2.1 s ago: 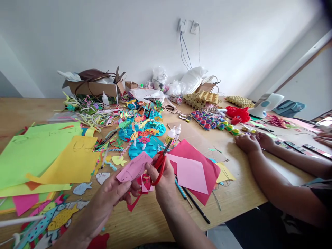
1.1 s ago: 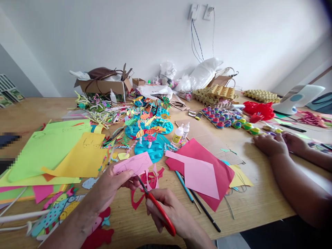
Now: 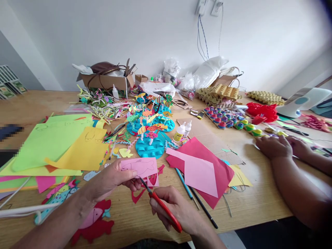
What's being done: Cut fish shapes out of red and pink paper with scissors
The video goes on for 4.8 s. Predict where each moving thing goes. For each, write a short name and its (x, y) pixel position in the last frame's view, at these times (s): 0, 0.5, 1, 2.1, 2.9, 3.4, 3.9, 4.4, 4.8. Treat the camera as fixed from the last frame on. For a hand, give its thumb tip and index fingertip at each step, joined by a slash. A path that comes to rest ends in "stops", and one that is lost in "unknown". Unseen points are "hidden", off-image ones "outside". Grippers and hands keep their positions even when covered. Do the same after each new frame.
red-handled scissors: (158, 201) (159, 203) (159, 205) (158, 207) (160, 207) (159, 200) (158, 196) (157, 199) (156, 199)
small pink paper with a fish drawing: (139, 167) (139, 170) (141, 172) (142, 174) (144, 175) (144, 167) (141, 169) (140, 175) (141, 175)
left hand: (140, 175)/(144, 179) (141, 176)/(148, 177) (141, 179)/(151, 177) (142, 182)/(154, 178) (144, 181)/(150, 182) (143, 171)/(144, 172) (148, 175)/(149, 172) (149, 171)/(149, 177) (149, 171)/(148, 175)
right hand: (148, 198)/(155, 214) (150, 202)/(157, 217) (153, 206)/(161, 218) (151, 206)/(164, 215) (152, 205)/(166, 214) (152, 199)/(162, 210) (153, 190)/(150, 205) (153, 192)/(147, 206) (154, 191)/(147, 208)

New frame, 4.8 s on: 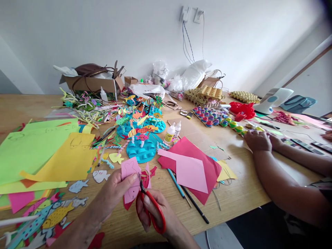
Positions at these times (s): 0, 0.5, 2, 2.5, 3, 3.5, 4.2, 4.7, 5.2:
left hand: (139, 175)/(139, 179) (139, 175)/(139, 180) (137, 176)/(138, 180) (138, 177)/(139, 181) (139, 177)/(140, 180) (138, 177)/(138, 182) (139, 179)/(138, 185) (138, 178)/(139, 182) (139, 179)/(139, 186)
right hand: (144, 195)/(139, 213) (144, 196)/(140, 213) (143, 196)/(146, 213) stops

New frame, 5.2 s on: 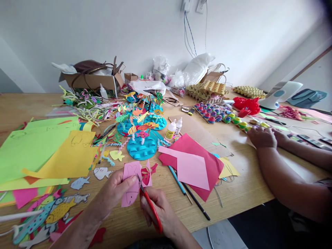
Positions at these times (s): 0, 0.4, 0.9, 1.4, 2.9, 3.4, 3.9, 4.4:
red-handled scissors: (149, 202) (149, 202) (148, 202) (148, 202) (147, 202) (147, 203) (149, 205) (151, 213)
small pink paper with a fish drawing: (131, 183) (130, 184) (131, 183) (130, 184) (129, 187) (129, 187) (133, 187) (142, 188)
left hand: (138, 177)/(138, 183) (138, 178)/(137, 183) (137, 175)/(138, 179) (137, 176)/(137, 181) (136, 174)/(138, 177) (136, 173)/(135, 179) (139, 172)/(138, 172) (140, 176)/(139, 180)
right hand: (140, 194)/(146, 211) (140, 197)/(149, 211) (140, 196)/(143, 210) (139, 195)/(148, 211) (139, 200)/(147, 212) (139, 197)/(149, 210) (138, 193)/(144, 210) (142, 193)/(139, 213)

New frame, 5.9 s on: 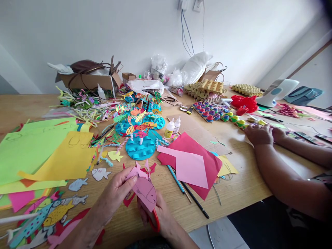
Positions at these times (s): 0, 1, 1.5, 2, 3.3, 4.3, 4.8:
red-handled scissors: (153, 216) (154, 219) (155, 219) (155, 219) (149, 204) (152, 205) (150, 181)
small pink paper with a fish drawing: (143, 189) (144, 192) (143, 195) (142, 199) (135, 206) (125, 213) (128, 170)
left hand: (139, 175)/(141, 184) (141, 177)/(139, 189) (140, 177)/(137, 188) (141, 178)/(135, 191) (138, 183)/(132, 193) (136, 189)/(129, 193) (129, 162)/(133, 172)
right hand: (141, 194)/(141, 210) (139, 197)/(143, 216) (145, 197)/(143, 216) (141, 196)/(143, 212) (140, 195)/(146, 213) (145, 203)/(158, 211) (143, 174)/(144, 191)

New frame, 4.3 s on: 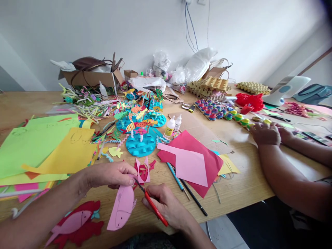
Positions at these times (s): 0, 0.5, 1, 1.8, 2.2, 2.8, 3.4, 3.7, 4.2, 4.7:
red-handled scissors: (149, 201) (148, 177) (131, 178) (137, 178) (137, 176) (139, 176) (141, 177) (142, 177) (141, 178) (143, 180)
small pink paper with a fish drawing: (123, 206) (126, 165) (112, 156) (116, 154) (118, 156) (120, 158) stops
left hand: (134, 184)/(127, 188) (128, 158)/(131, 168) (132, 157)/(131, 156) (131, 149)/(129, 153) unknown
right hand: (143, 198)/(155, 206) (141, 170)/(142, 186) (125, 166)/(126, 183) (132, 167)/(130, 184) (133, 167)/(124, 179) (133, 166)/(125, 175) (137, 168)/(129, 179) (137, 167)/(130, 179) (137, 169)/(134, 184) (136, 172)/(134, 188)

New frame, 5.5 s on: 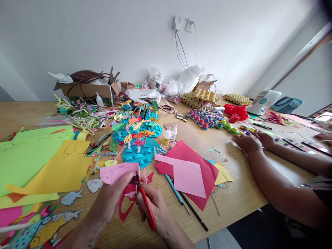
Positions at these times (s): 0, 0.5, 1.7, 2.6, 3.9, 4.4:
red-handled scissors: (144, 198) (145, 200) (146, 200) (149, 200) (150, 201) (151, 201)
small pink paper with a fish drawing: (119, 173) (121, 169) (123, 167) (127, 171) (130, 186) (134, 189)
left hand: (133, 171)/(136, 168) (134, 172)/(138, 171) (133, 171)/(135, 175) (139, 171)/(137, 179) (141, 174)/(142, 178) (142, 173)/(145, 179)
right hand: (136, 191)/(139, 206) (136, 194)/(142, 207) (134, 196)/(144, 207) (141, 189)/(142, 204) (144, 192)/(142, 206) (145, 191)/(142, 208)

